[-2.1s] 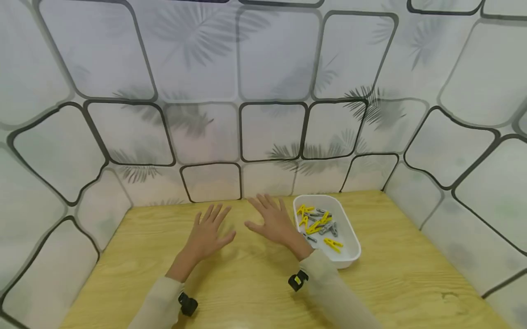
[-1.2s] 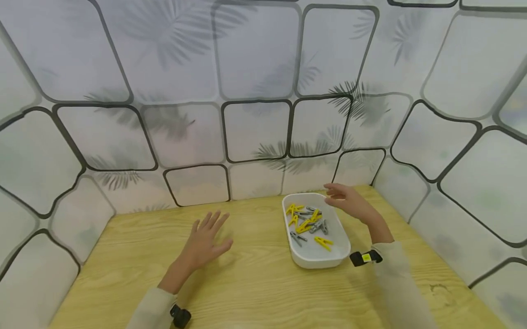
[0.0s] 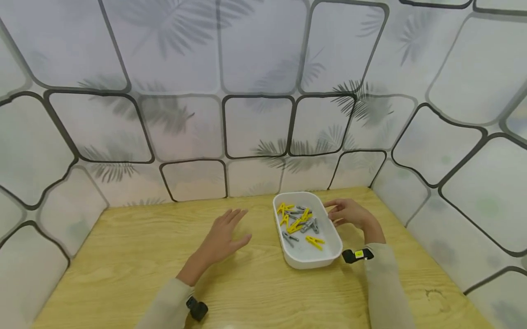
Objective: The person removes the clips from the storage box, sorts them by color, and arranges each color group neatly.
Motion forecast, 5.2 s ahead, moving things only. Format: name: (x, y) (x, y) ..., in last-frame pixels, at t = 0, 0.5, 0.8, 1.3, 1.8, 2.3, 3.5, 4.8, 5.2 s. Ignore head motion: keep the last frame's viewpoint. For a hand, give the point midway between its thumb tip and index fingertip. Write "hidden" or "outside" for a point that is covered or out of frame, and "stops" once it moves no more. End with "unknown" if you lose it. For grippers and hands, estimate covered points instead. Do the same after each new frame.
yellow clothespin: (315, 242) (315, 242) (315, 242) (315, 242) (315, 242) (316, 241) (305, 221) (178, 204) (168, 212)
left hand: (249, 222) (288, 221) (305, 227) (318, 235) (314, 237) (310, 240) (301, 221) (178, 211) (170, 220)

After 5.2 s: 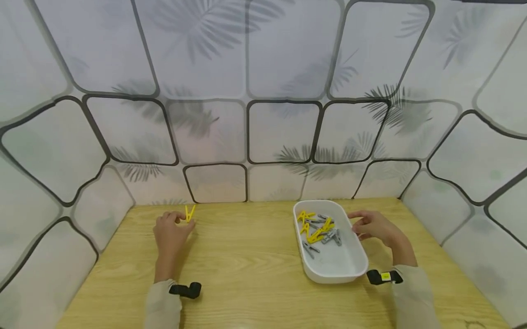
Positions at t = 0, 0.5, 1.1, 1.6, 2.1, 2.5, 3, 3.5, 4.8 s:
yellow clothespin: (189, 214) (186, 217) (187, 224) stops
left hand: (191, 221) (188, 223) (187, 228) (188, 226) (193, 220) (214, 208) (275, 202) (312, 217) (318, 241)

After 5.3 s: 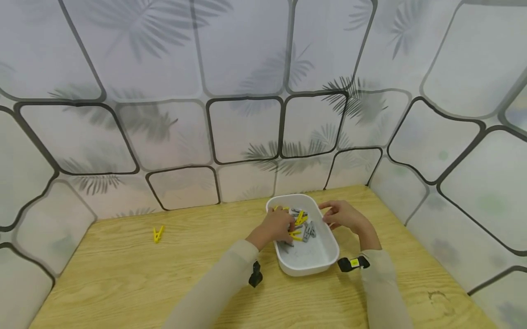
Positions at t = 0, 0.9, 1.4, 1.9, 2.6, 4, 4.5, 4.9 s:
yellow clothespin: (295, 235) (298, 222) (284, 212) (257, 197) (179, 202) (168, 227) (169, 231) (169, 233)
left hand: (291, 237) (294, 226) (285, 214) (253, 201) (178, 207) (169, 231) (168, 236) (169, 237)

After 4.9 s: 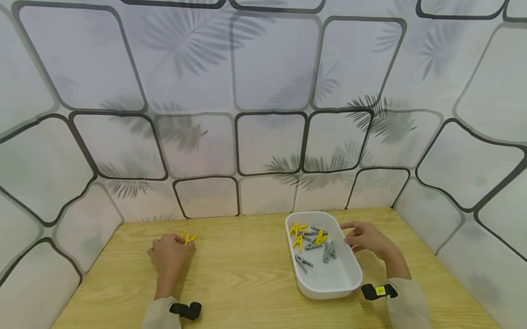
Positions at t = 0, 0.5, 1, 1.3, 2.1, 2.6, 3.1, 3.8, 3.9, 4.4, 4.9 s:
left hand: (189, 244) (188, 240) (190, 228) (192, 227) (267, 205) (309, 207) (323, 226) (319, 238) (319, 238) (321, 239) (322, 242)

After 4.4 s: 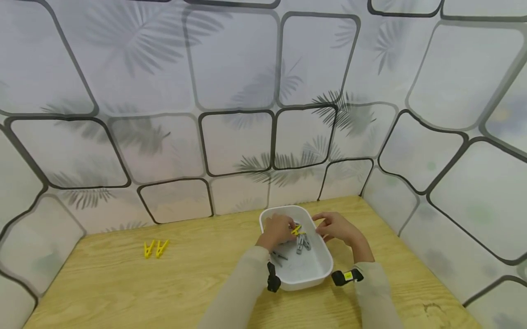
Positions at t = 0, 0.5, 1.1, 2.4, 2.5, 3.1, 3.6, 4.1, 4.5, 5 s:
yellow clothespin: (296, 230) (298, 233) (298, 232) (302, 232) (299, 234) (298, 232) (298, 234) (296, 226) (289, 217) (270, 211)
left hand: (294, 234) (296, 237) (296, 235) (295, 233) (294, 234) (295, 236) (296, 236) (293, 229) (287, 219) (269, 214)

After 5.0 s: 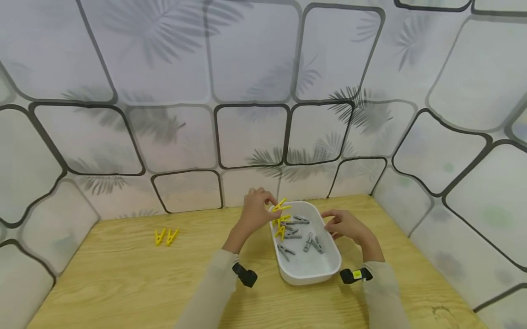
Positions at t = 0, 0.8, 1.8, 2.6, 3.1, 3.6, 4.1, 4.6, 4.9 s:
yellow clothespin: (281, 207) (209, 206) (184, 225) (183, 231) (183, 234) stops
left hand: (279, 209) (209, 211) (185, 229) (183, 235) (182, 238) (182, 240) (181, 239) (183, 236) (187, 233)

